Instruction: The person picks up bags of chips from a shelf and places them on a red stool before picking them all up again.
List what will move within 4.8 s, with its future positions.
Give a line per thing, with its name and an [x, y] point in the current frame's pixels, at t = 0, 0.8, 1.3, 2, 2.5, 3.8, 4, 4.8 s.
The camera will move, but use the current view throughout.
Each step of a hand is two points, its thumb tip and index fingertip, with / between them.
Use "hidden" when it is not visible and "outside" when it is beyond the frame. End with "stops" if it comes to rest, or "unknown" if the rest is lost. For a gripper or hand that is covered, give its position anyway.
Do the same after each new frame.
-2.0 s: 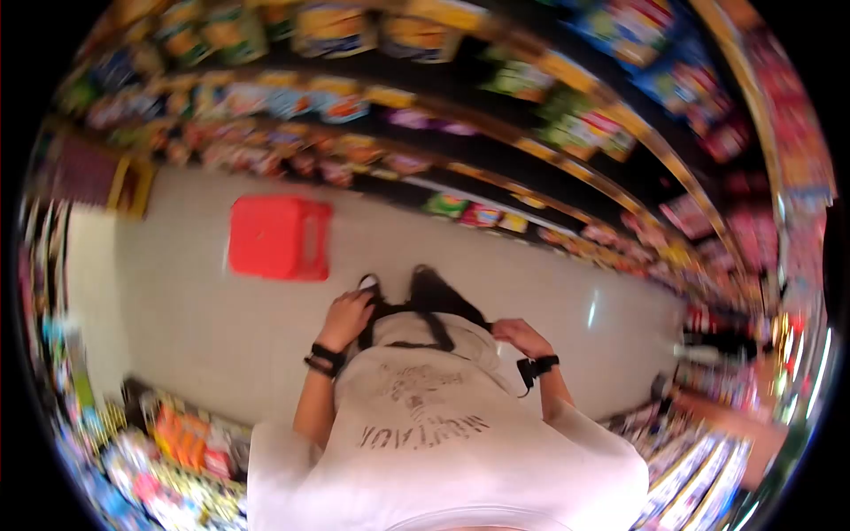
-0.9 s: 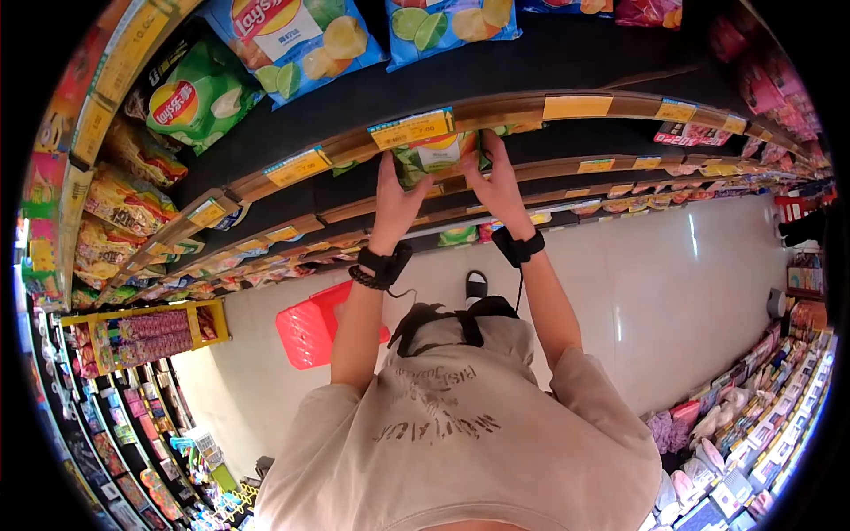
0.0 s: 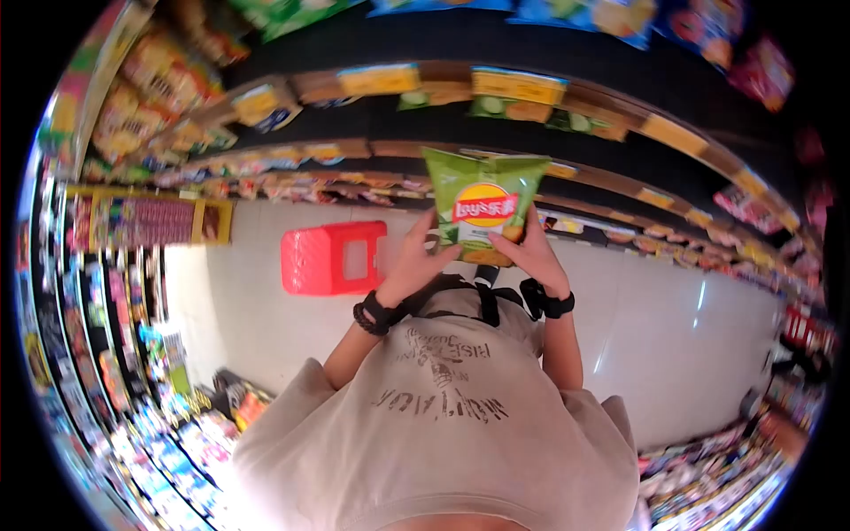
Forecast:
green Lay's chip bag: [483, 207] [308, 311] [274, 347] [262, 301] [284, 287] [288, 279] stops
left hand: [459, 249]/[443, 207] [310, 341]/[298, 329] [285, 370]/[275, 362] [275, 315]/[266, 315] [293, 294]/[288, 297] [306, 382]/[307, 380] [309, 378]/[310, 374] [342, 341]/[347, 332]
right hand: [493, 236]/[510, 197] [339, 324]/[332, 289] [292, 346]/[292, 335] [270, 296]/[269, 285] [295, 281]/[296, 273] [284, 284]/[287, 276] [320, 283]/[326, 279] [431, 343]/[433, 340]

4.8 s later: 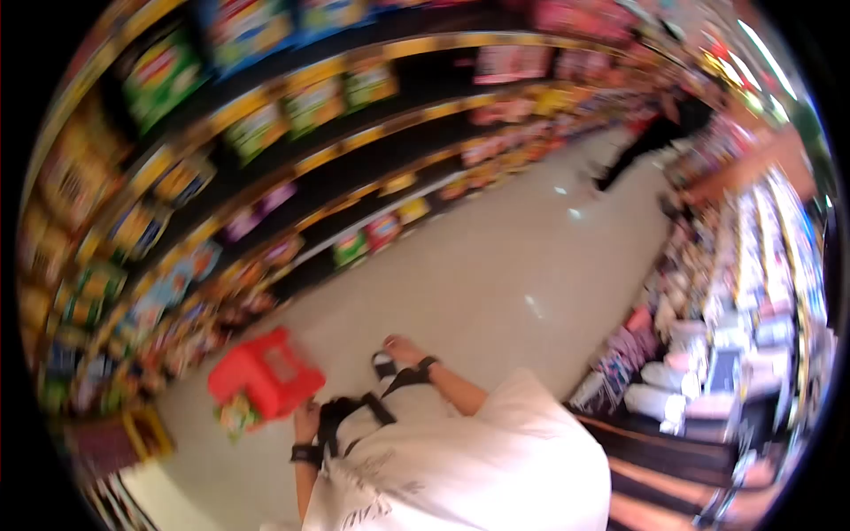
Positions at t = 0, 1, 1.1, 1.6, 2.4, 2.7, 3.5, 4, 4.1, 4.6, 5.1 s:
left hand: [315, 405]/[313, 395] [360, 275]/[357, 258] [349, 252]/[346, 234] [311, 176]/[309, 160] [342, 283]/[338, 302] [345, 292]/[342, 309] [340, 298]/[344, 309] [341, 290]/[344, 305] [343, 290]/[342, 307] [370, 105]/[357, 88] [378, 99]/[352, 85]
right hand: [384, 347]/[384, 346] [405, 256]/[399, 249] [393, 235]/[389, 229] [382, 188]/[378, 183] [432, 291]/[431, 299] [428, 292]/[429, 296] [420, 240]/[419, 241] [385, 145]/[378, 142] [392, 123]/[384, 120] [388, 79]/[394, 66] [380, 83]/[380, 73]

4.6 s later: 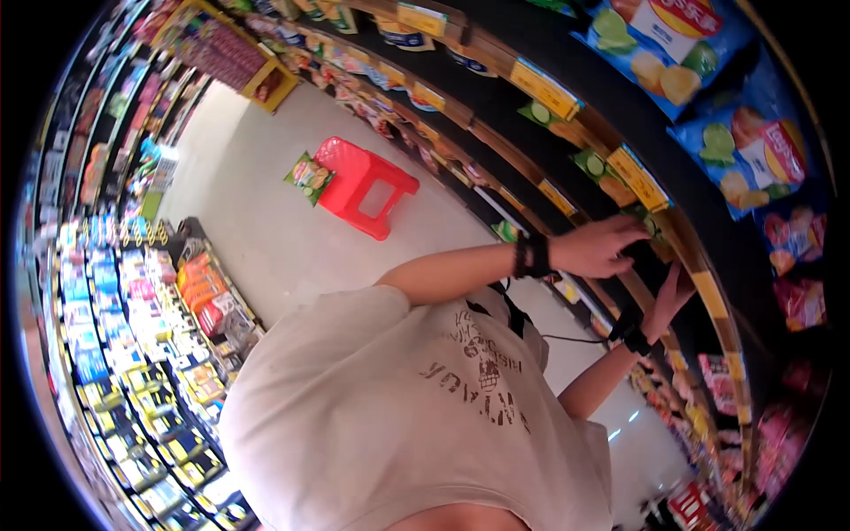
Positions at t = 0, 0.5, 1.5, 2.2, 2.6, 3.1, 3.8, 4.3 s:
green Lay's chip bag: [653, 235] [662, 241] [658, 311] [444, 203] [347, 199] [312, 177] [325, 141] [332, 147]
left hand: [628, 263]/[647, 237] [649, 256]/[659, 217] [608, 315]/[630, 281] [407, 256]/[402, 209] [338, 250]/[325, 220] [312, 214]/[296, 202] [325, 155]/[316, 155] [330, 158]/[321, 160]
right hand: [678, 260]/[698, 257] [674, 247]/[688, 238] [636, 328]/[663, 328] [451, 244]/[471, 210] [360, 235]/[369, 185] [325, 191]/[327, 158] [329, 145]/[338, 128] [335, 149]/[348, 140]

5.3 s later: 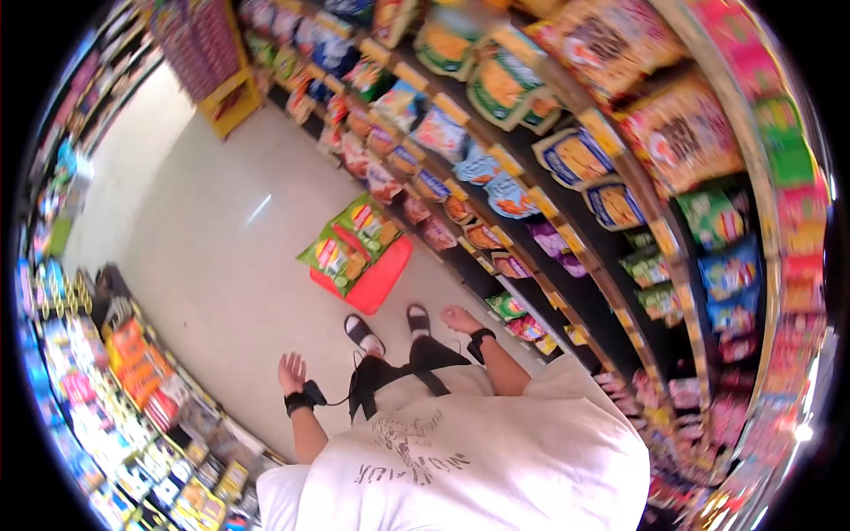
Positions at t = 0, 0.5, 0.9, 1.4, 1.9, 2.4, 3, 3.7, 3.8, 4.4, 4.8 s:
green Lay's chip bag: [647, 268] [647, 268] [647, 268] [647, 268] [647, 268] [647, 268] [647, 281] [647, 297] [647, 305] [589, 340] [526, 359]
left hand: [280, 357]/[283, 352] [369, 328]/[368, 318] [489, 377]/[489, 366] [550, 383]/[556, 375] [577, 371]/[581, 361] [643, 299]/[651, 281] [638, 274]/[638, 262] [635, 293]/[633, 277] [630, 308]/[629, 289] [573, 372]/[562, 348] [514, 391]/[490, 368]
right hand: [439, 316]/[439, 315] [491, 350]/[487, 350] [526, 384]/[522, 382] [553, 411]/[550, 407] [587, 398]/[587, 392] [650, 322]/[659, 315] [649, 290]/[654, 285] [646, 312]/[654, 301] [637, 322]/[647, 308] [582, 353]/[588, 326] [531, 363]/[530, 334]

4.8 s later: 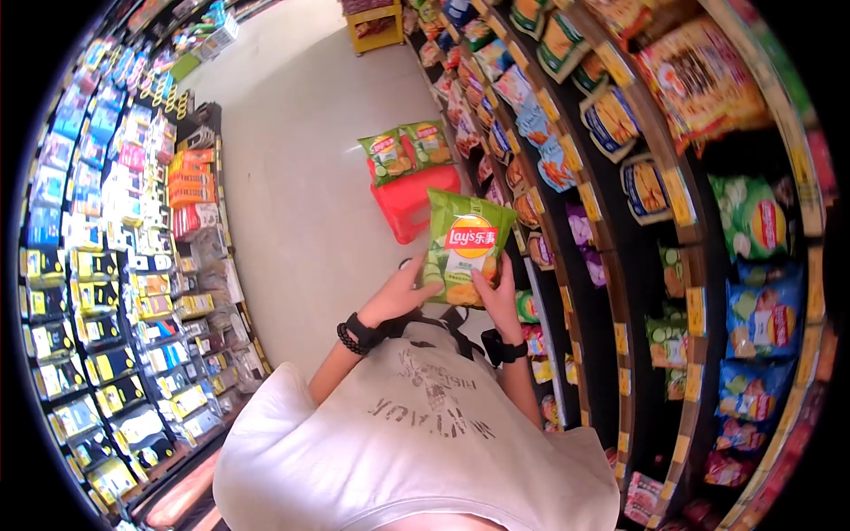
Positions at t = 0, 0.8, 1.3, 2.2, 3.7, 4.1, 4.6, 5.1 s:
green Lay's chip bag: [466, 248] [368, 190] [381, 150] [385, 139] [387, 146] stops
left hand: [439, 285]/[433, 249] [361, 228]/[350, 206] [379, 174]/[372, 165] [387, 156]/[375, 153] [403, 240]/[404, 240] [451, 274]/[453, 275] [446, 299]/[451, 296] [412, 277]/[414, 275]
right hand: [475, 272]/[493, 246] [377, 200]/[390, 178] [390, 155]/[398, 142] [397, 142]/[405, 132] [480, 336]/[476, 339] [521, 456]/[528, 452] outside outside

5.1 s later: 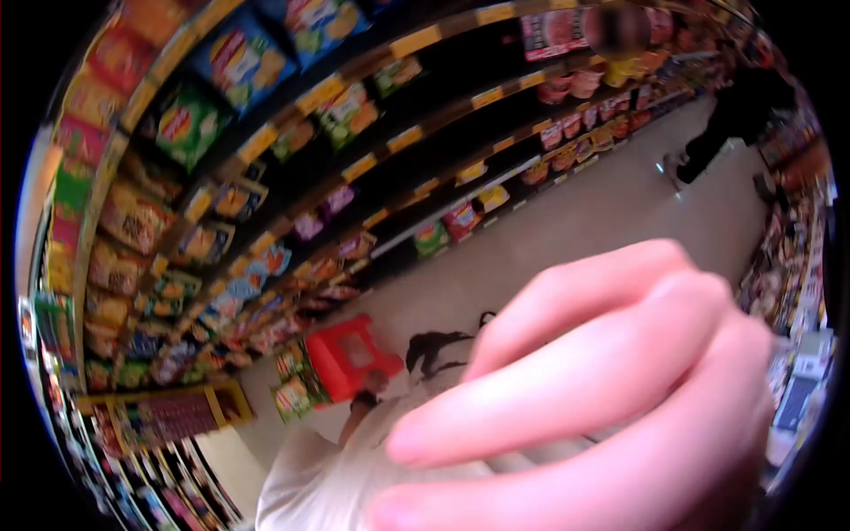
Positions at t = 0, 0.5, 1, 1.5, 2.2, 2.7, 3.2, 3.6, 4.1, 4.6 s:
left hand: [386, 370]/[387, 367] [371, 402]/[368, 395] [403, 494]/[403, 493] [344, 497]/[342, 494] outside [262, 456]/[260, 451] [280, 439]/[281, 435] [323, 445]/[323, 441] [336, 449]/[339, 441] [326, 420]/[330, 418]
right hand: [519, 501]/[472, 503] [280, 304]/[262, 306] [343, 414]/[342, 413] [306, 477]/[305, 475] [311, 437]/[315, 433] [359, 428]/[362, 427] [419, 492]/[420, 489] [434, 495]/[437, 491] [426, 495]/[428, 490] [445, 457]/[448, 453]

